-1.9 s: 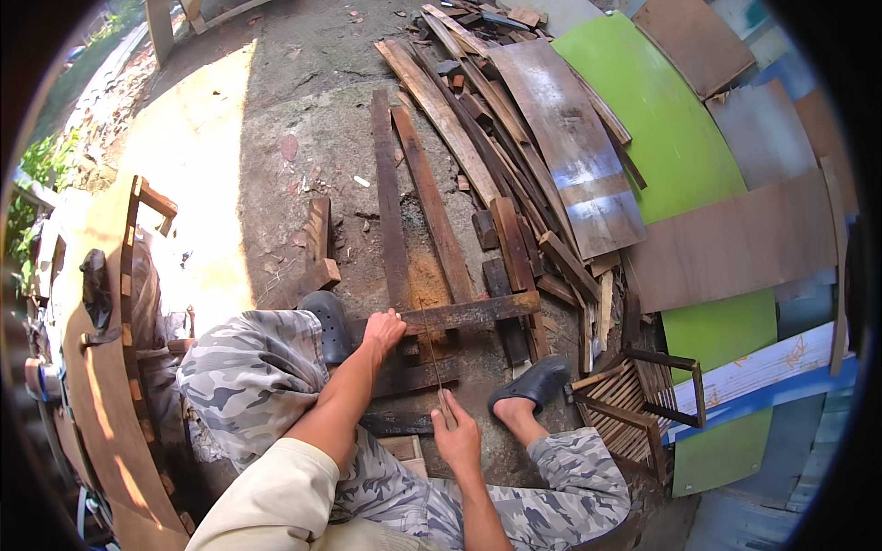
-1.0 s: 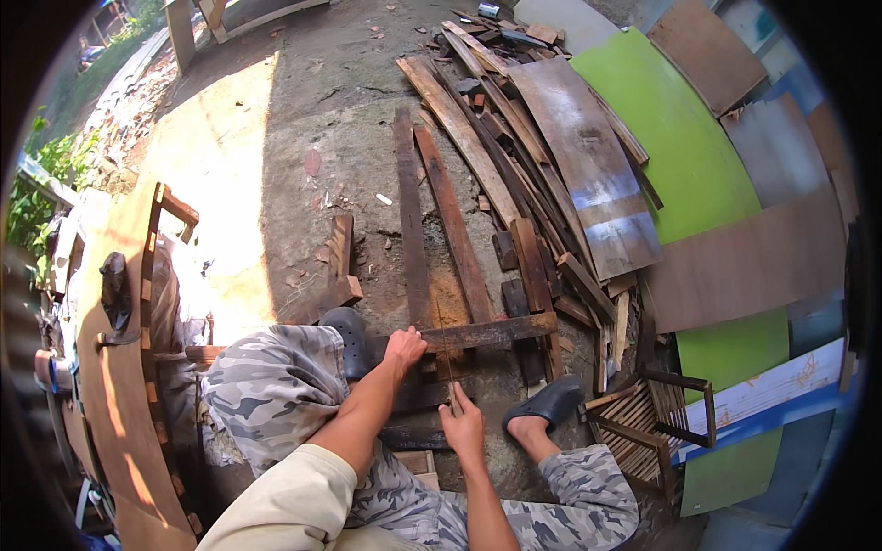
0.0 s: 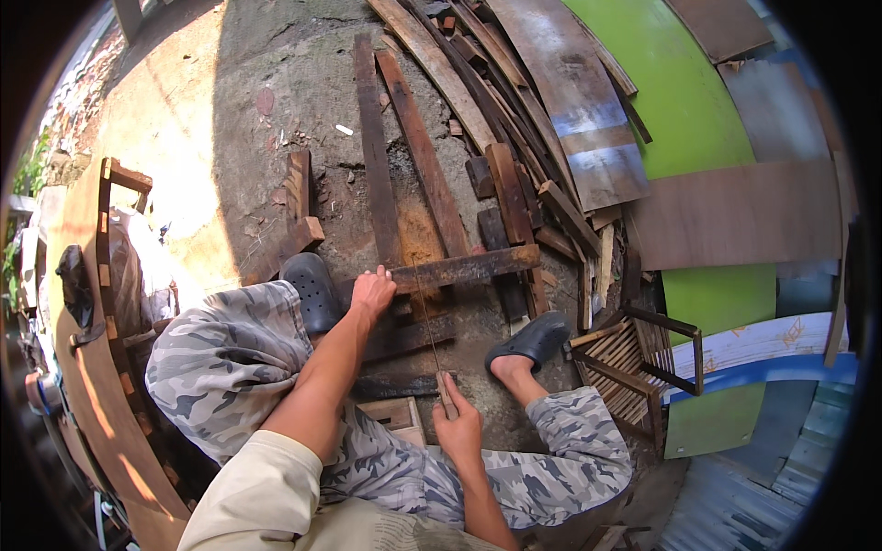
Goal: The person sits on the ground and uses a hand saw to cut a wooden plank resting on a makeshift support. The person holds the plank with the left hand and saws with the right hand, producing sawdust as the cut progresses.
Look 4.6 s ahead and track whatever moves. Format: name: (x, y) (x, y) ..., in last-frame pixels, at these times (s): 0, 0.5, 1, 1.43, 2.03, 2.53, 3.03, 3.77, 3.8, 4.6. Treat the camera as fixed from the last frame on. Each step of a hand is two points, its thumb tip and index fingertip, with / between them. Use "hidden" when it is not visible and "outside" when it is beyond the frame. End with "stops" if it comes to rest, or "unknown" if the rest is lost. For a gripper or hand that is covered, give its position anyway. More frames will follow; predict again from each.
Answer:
hand saw with wooden handle: (436, 357) (425, 331) (420, 291) (425, 331) (432, 349) (436, 359) (419, 302) (423, 328) (428, 341) (439, 369)
right hand: (439, 405)/(447, 372) (428, 372)/(435, 339) (423, 332)/(431, 303) (428, 373)/(436, 339) (435, 390)/(441, 356) (440, 403)/(445, 369) (424, 349)/(433, 317) (429, 373)/(436, 340) (431, 389)/(439, 356) (446, 419)/(452, 382)

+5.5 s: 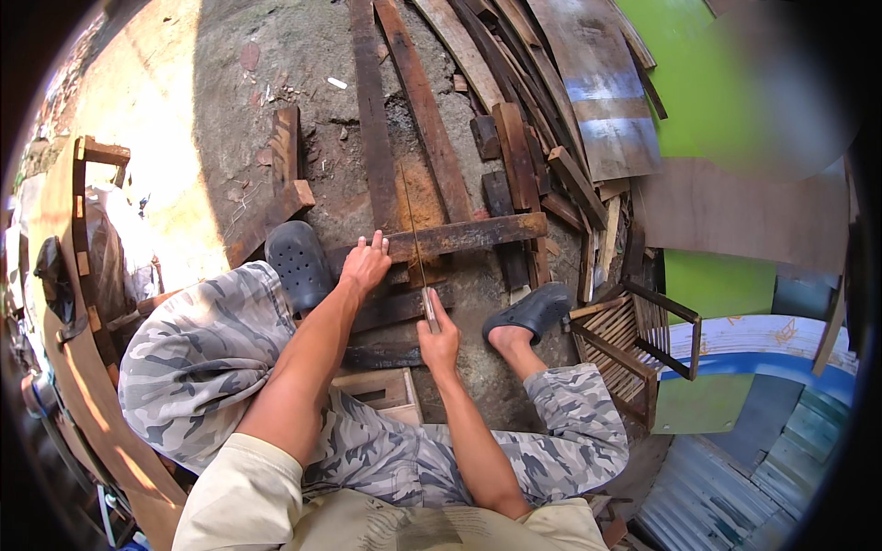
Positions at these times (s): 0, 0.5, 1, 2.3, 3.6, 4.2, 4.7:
hand saw with wooden handle: (422, 273) (433, 335) (427, 319) (428, 324) (427, 311) (416, 257) (418, 255)
left hand: (381, 260)/(382, 242) (371, 259)/(374, 237) (361, 255)/(366, 232) (364, 254)/(366, 231) (375, 254)/(374, 237) (376, 254)/(376, 238) (381, 257)/(383, 240)
right hand: (425, 327)/(432, 295) (436, 388)/(444, 353) (430, 377)/(438, 339) (430, 382)/(438, 345) (432, 361)/(438, 326) (420, 304)/(427, 271) (420, 305)/(430, 271)

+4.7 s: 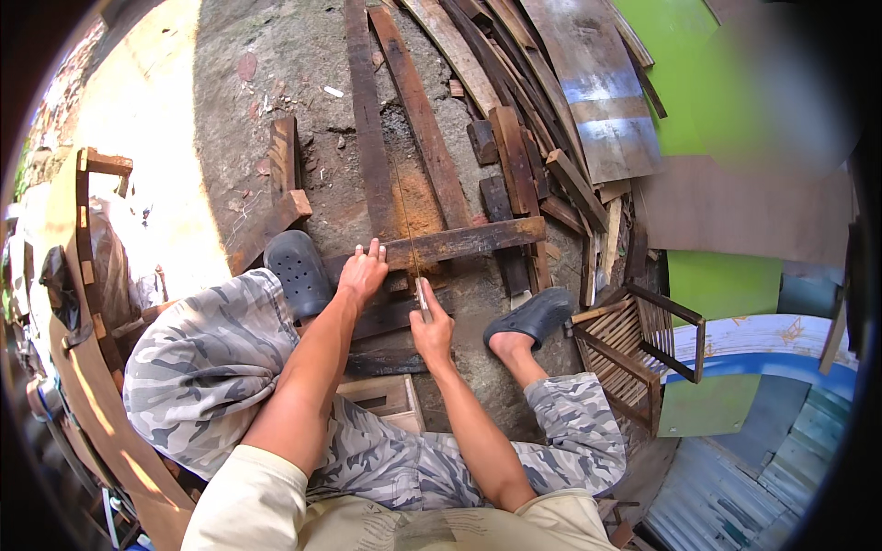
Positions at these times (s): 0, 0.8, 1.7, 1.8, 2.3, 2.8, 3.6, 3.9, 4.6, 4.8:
hand saw with wooden handle: (415, 263) (413, 253) (419, 291) (438, 344) (411, 260) (413, 238) (411, 251) (442, 353) (519, 389) (485, 363)
left hand: (380, 266)/(381, 248) (377, 263)/(376, 250) (374, 265)/(377, 246) (376, 266)/(377, 248) (373, 264)/(375, 244) (381, 262)/(381, 244) (373, 264)/(374, 241) (372, 265)/(371, 239) (398, 319)/(416, 287) (409, 302)/(419, 290)
right hand: (418, 313)/(427, 278) (419, 298)/(426, 265) (429, 345)/(433, 310) (446, 398)/(451, 360) (413, 307)/(422, 276) (414, 276)/(424, 249) (411, 291)/(421, 264) (444, 403)/(452, 367) (489, 450)/(529, 410) (474, 429)/(504, 393)

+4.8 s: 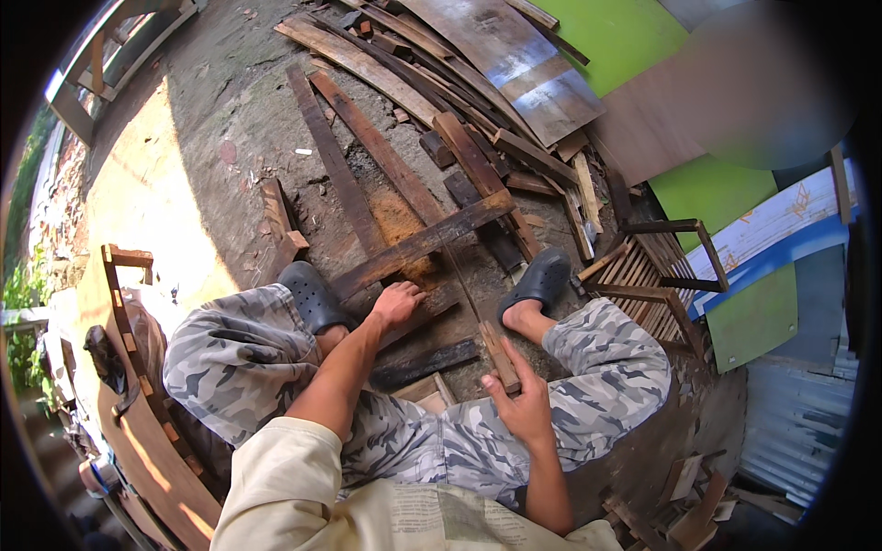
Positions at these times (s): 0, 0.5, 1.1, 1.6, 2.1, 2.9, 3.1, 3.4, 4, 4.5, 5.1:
hand saw with wooden handle: (477, 314) (436, 320) (405, 268) (401, 258) (400, 251) (426, 313) (411, 282) (416, 295) (426, 314) (413, 289) (417, 298)
left hand: (419, 305)/(425, 293) (395, 276)/(368, 252) (393, 300)/(363, 256) unknown
right hand: (486, 380)/(506, 339) (447, 371)/(461, 332) (422, 311)/(421, 277) (418, 298)/(418, 266) (419, 292)/(418, 262) (449, 367)/(446, 327) (430, 331)/(428, 297) (437, 344)/(436, 309) (447, 366)/(445, 327) (435, 338)/(432, 303) (443, 349)/(440, 314)

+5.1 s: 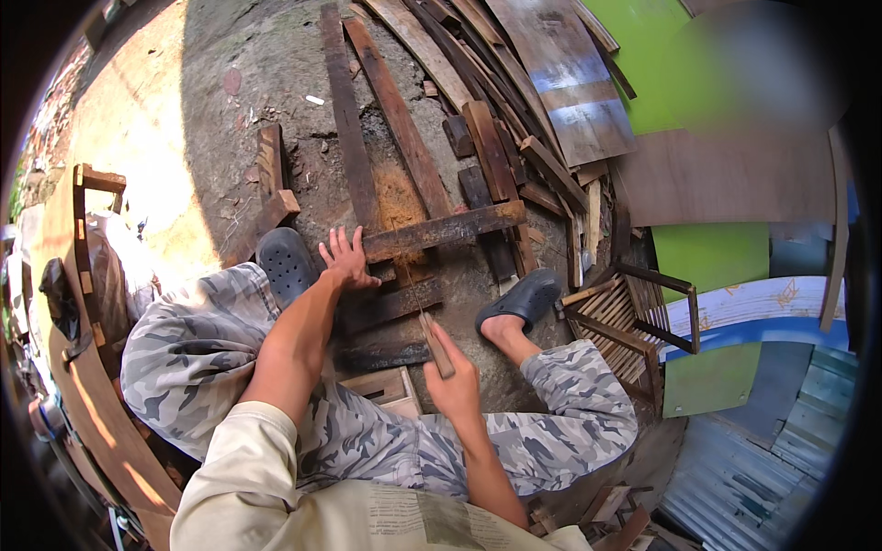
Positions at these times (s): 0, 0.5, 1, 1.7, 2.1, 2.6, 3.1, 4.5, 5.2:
hand saw with wooden handle: (418, 302) (438, 333) (455, 335) (412, 267) (427, 341) (429, 341) (412, 281) (430, 326) (430, 336)
right hand: (433, 361)/(438, 324) (454, 395)/(459, 352) (470, 398)/(479, 357) (415, 320)/(425, 284) (440, 407)/(445, 367) (441, 404)/(445, 368) (421, 339)/(427, 304) (440, 381)/(445, 344) (439, 386)/(445, 350)

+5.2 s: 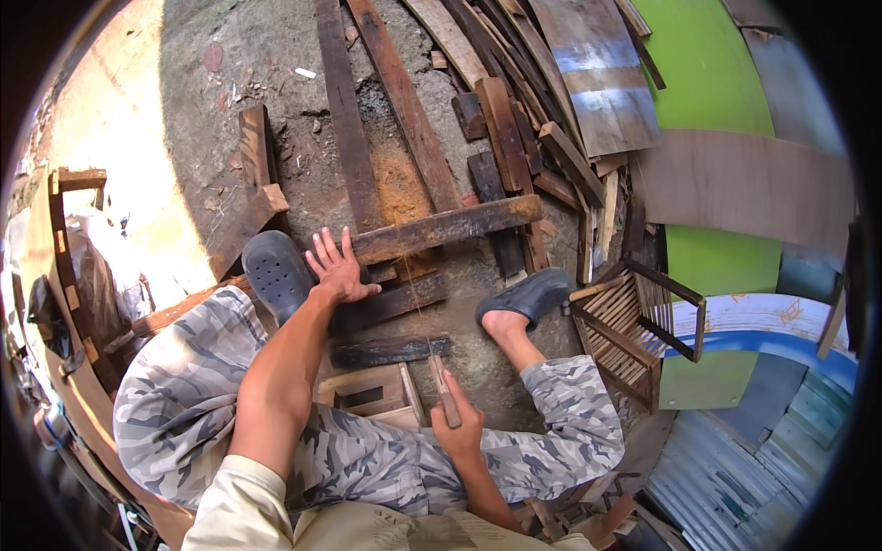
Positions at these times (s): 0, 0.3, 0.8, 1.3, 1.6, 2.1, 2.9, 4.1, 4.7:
hand saw with wooden handle: (430, 344) (405, 234) (421, 292) (434, 335) (405, 219) (422, 304) (406, 217) (421, 294) (438, 345)
right hand: (439, 396)/(446, 360) (413, 291)/(422, 256) (434, 350)/(438, 317) (448, 390)/(453, 357) (414, 278)/(422, 245) (436, 361)/(442, 328) (413, 278)/(422, 247) (434, 350)/(440, 318) (448, 400)/(454, 368)

